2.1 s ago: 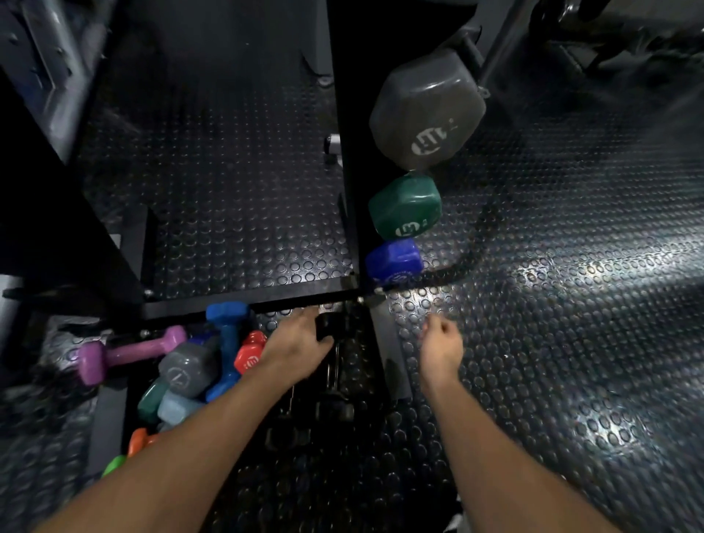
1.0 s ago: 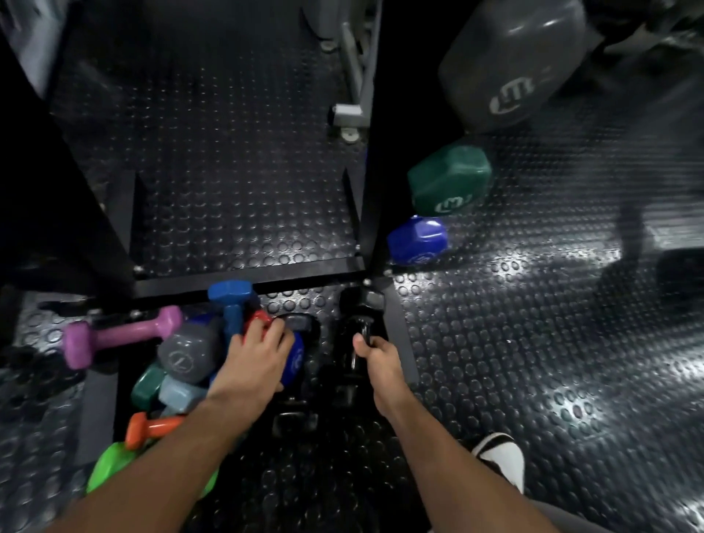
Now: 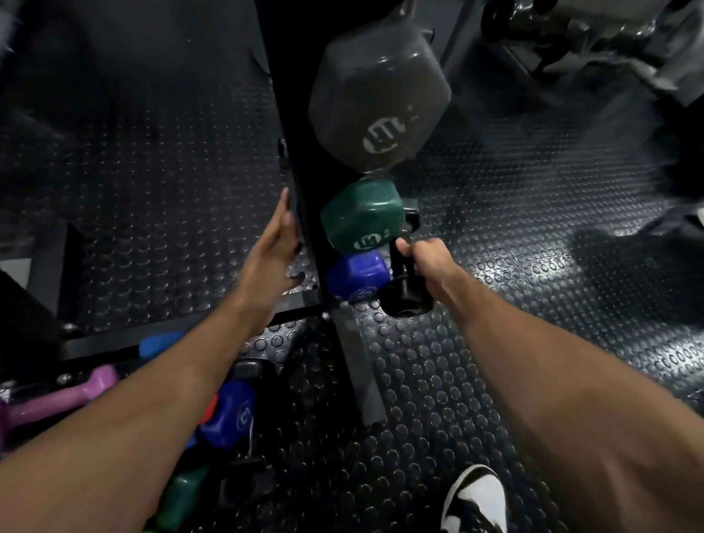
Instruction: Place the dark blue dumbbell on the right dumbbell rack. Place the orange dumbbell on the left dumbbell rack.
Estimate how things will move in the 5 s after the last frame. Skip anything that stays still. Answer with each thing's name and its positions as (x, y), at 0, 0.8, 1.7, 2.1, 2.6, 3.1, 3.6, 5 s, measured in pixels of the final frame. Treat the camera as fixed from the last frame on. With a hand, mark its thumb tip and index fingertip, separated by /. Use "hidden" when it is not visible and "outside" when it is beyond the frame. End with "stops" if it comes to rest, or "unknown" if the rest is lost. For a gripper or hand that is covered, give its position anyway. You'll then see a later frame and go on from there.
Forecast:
black dumbbell: (405, 267) (360, 306) (355, 312) (355, 312) (355, 312) (355, 312) (355, 312) hidden
orange dumbbell: outside outside outside outside outside (94, 519) (93, 521) hidden
left hand: (295, 212)/(291, 189) (301, 206)/(299, 182) (300, 214)/(294, 187) (215, 371)/(197, 314) outside (38, 527)/(39, 512) outside/(42, 526) unknown
right hand: (397, 246)/(398, 259) (372, 241)/(363, 246) (397, 263)/(365, 276) (360, 319)/(363, 334) (173, 496)/(194, 482) (129, 504)/(122, 523) (123, 517)/(109, 523) unknown

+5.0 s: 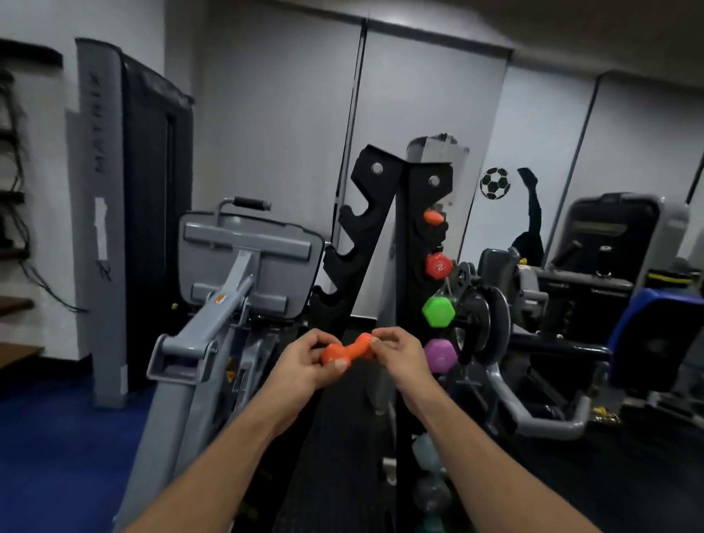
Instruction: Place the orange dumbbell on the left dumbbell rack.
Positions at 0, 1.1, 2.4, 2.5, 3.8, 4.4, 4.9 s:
orange dumbbell: (349, 351) (333, 185) (360, 208) stops
left hand: (349, 368)/(344, 352) (349, 192)/(336, 180) (372, 214)/(358, 199) (372, 208)/(359, 198) (372, 203)/(357, 202) (371, 213)/(354, 195) (353, 249)/(336, 225)
right hand: (370, 344)/(368, 339) (396, 193)/(402, 154) (406, 189)/(402, 149) (406, 189)/(402, 149) (408, 193)/(403, 151) (414, 197)/(405, 153) (405, 242)/(404, 205)

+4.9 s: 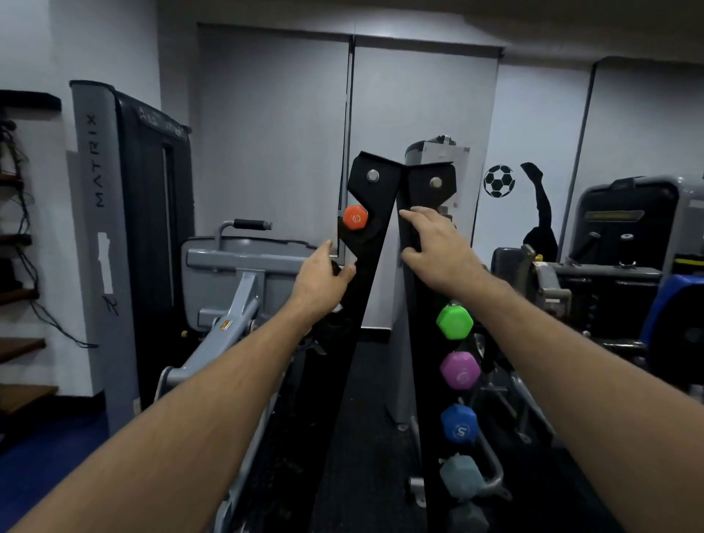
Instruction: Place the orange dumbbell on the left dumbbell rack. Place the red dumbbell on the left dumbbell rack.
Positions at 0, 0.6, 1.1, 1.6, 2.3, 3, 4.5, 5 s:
red dumbbell: hidden outside outside outside outside outside (314, 264) (332, 254)
left hand: (354, 264)/(333, 240) (326, 482)/(303, 452) outside outside outside outside (335, 280)/(327, 272) (350, 264)/(338, 258)
right hand: (409, 251)/(405, 211) (341, 494)/(364, 442) outside outside outside outside (365, 282)/(373, 266) (348, 291)/(361, 267)

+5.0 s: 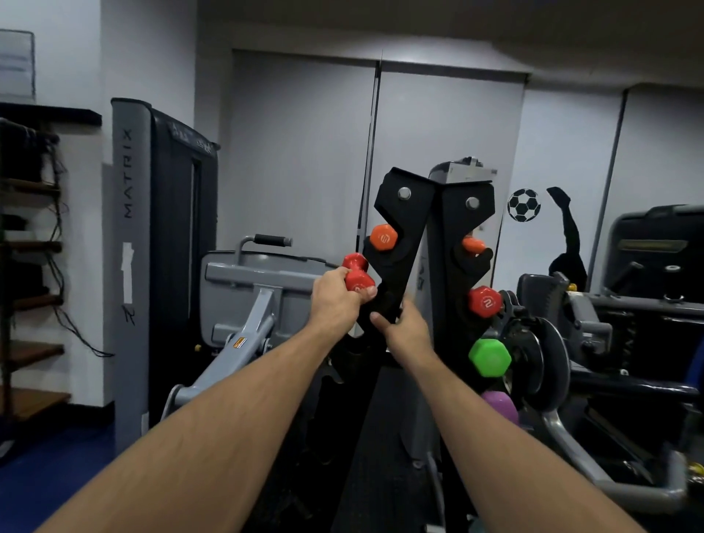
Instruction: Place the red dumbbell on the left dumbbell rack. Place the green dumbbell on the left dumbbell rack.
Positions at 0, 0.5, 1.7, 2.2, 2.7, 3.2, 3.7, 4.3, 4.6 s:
red dumbbell: (357, 275) (369, 283) stops
left hand: (376, 286)/(363, 279) (384, 290)/(370, 280) (385, 304)/(370, 283) (359, 345)/(330, 322) outside outside outside outside outside
right hand: (372, 316)/(387, 290) (376, 314)/(393, 283) (379, 318)/(395, 284) (365, 392)/(395, 356) outside outside outside outside outside

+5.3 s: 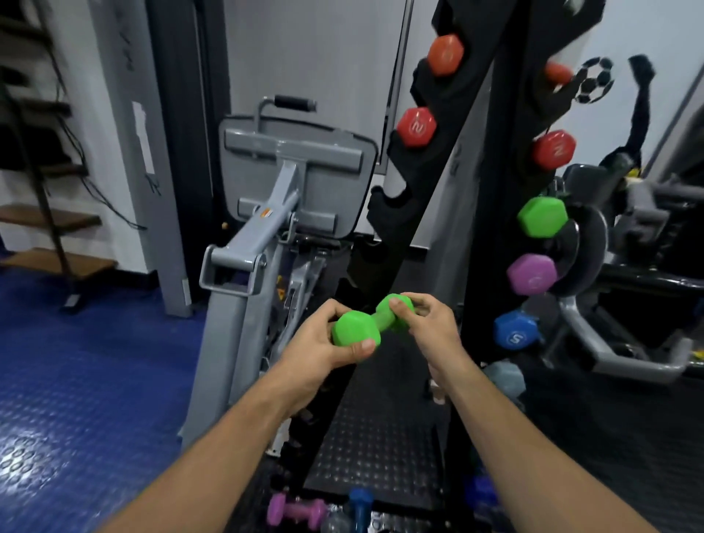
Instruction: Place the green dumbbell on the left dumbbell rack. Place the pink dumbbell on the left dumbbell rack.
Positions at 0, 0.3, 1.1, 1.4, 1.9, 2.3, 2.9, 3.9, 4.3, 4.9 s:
bright green dumbbell: (374, 321) (358, 236) (390, 184) (390, 186) (388, 192) stops
pink dumbbell: (296, 511) (296, 511) (296, 511) (296, 511) (296, 511) (296, 511) (296, 511) (299, 507) (299, 500) (325, 464)
left hand: (376, 349)/(358, 329) (385, 264)/(351, 245) (412, 209)/(386, 185) (420, 208)/(385, 186) (410, 216)/(376, 201) (351, 338)/(336, 320) outside (291, 504)/(279, 500) (285, 498)/(280, 506) (309, 484)/(304, 465)
right hand: (392, 299)/(396, 298) (433, 222)/(419, 229) (436, 216)/(412, 221) (433, 215)/(414, 222) (429, 233)/(420, 231) (417, 361)/(419, 332) outside (320, 509)/(318, 509) (313, 496)/(314, 498) (340, 454)/(351, 454)

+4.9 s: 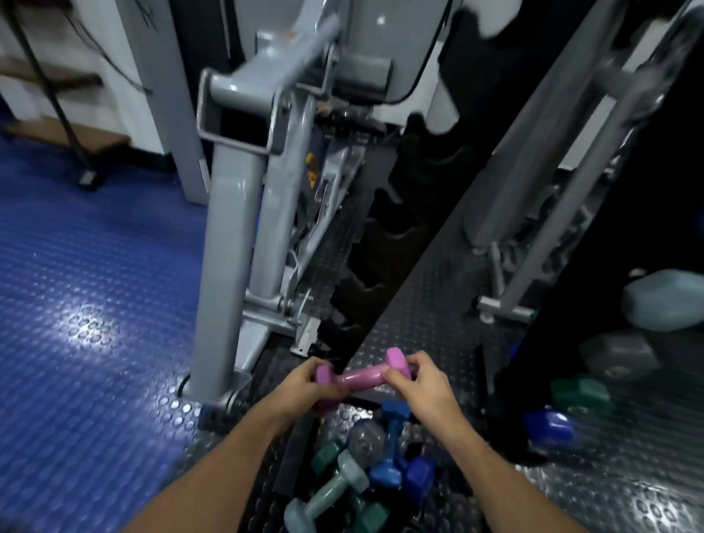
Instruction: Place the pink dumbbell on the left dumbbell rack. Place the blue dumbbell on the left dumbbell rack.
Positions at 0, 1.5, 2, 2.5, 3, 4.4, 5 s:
pink dumbbell: (362, 378) outside outside outside outside (481, 23) (484, 10)
left hand: (341, 398)/(334, 375) outside outside (558, 10)/outside outside outside (397, 35)/(412, 61)
right hand: (383, 370)/(396, 370) (553, 38)/outside (564, 64)/outside (570, 89)/outside (563, 93)/(566, 17) outside (519, 103)/(574, 97)

